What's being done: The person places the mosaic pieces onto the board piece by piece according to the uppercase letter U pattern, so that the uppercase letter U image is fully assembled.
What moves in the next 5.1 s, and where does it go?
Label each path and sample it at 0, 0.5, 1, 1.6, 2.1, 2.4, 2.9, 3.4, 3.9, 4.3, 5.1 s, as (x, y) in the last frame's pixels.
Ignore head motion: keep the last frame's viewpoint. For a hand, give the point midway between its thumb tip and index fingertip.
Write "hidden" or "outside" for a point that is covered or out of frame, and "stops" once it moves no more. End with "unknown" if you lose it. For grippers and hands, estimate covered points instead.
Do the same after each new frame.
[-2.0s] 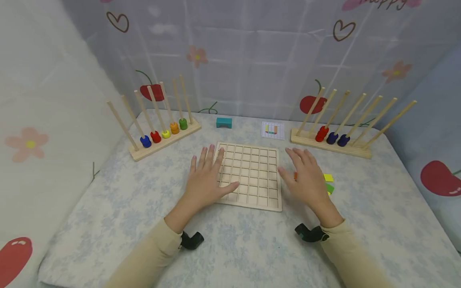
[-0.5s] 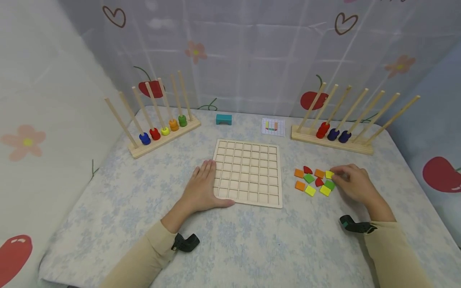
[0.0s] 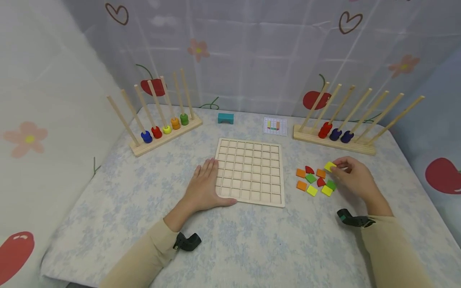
yellow square tile: (330, 166) (292, 153) (252, 151) (235, 149) stops
right hand: (332, 165) (294, 153) (255, 149) (238, 148) (235, 148) (235, 149) (234, 152) (240, 150) (266, 155) (296, 166) (314, 183)

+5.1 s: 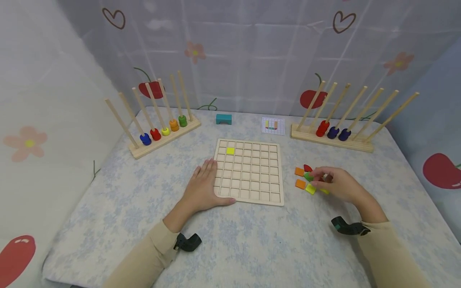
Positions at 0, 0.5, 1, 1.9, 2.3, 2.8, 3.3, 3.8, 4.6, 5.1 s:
yellow square tile: (310, 189) (310, 189) (311, 189) (288, 171) (263, 162) (238, 158) (230, 156) stops
right hand: (312, 181) (312, 189) (311, 191) (291, 171) (266, 162) (240, 156) (231, 155) (231, 156) (236, 159) (271, 164)

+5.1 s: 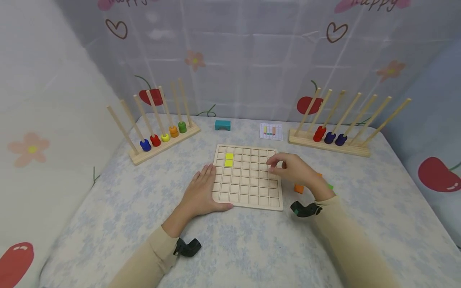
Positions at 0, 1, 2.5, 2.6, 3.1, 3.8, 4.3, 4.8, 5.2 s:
yellow square tile: (323, 193) (323, 193) (324, 193) (324, 193) (322, 192) (294, 172) (267, 167) (248, 164) (239, 165)
right hand: (270, 168) (324, 184) (322, 195) (322, 195) (320, 192) (294, 172) (267, 167) (249, 164) (239, 165)

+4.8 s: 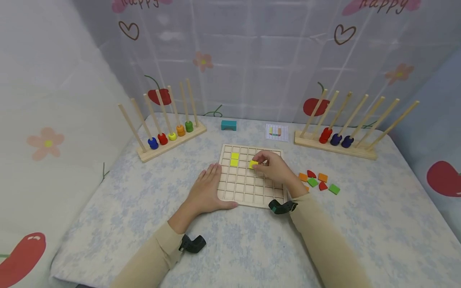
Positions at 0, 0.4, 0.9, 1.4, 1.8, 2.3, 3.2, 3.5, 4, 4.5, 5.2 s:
yellow square tile: (254, 164) (244, 165) (236, 166) (233, 168) stops
red quarter-circle tile: (311, 174) (311, 174) (311, 174) (311, 174) (311, 174) (311, 174) (311, 174) (311, 173) (311, 172) (303, 167) (277, 164)
right hand: (254, 164) (244, 164) (237, 165) (234, 168) (234, 170) (244, 170) (308, 168) (310, 173) (310, 174) (302, 168) (274, 163)

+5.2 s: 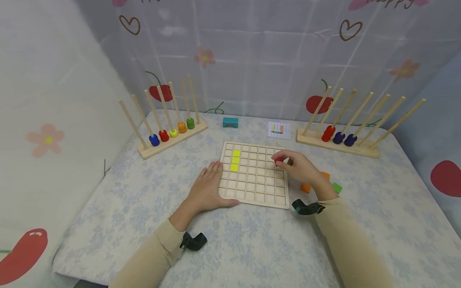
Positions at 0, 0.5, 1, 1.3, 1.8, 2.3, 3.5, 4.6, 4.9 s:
red quarter-circle tile: (279, 162) (269, 161) (249, 167) (238, 170) (233, 172) (232, 174) stops
right hand: (276, 161) (268, 164) (250, 170) (238, 173) (233, 176) (235, 178) (286, 169) (314, 179) (315, 181)

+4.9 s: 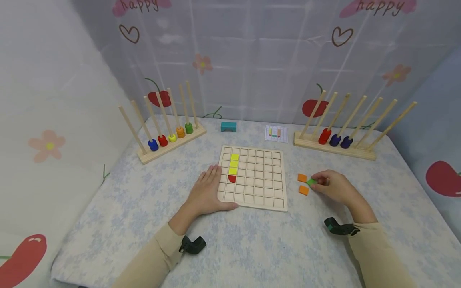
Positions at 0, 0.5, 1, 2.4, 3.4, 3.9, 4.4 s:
green square tile: (312, 182) (311, 182) (295, 171) (242, 177) (241, 181) stops
right hand: (312, 182) (312, 181) (297, 171) (244, 177) (246, 180) (284, 175) (317, 178)

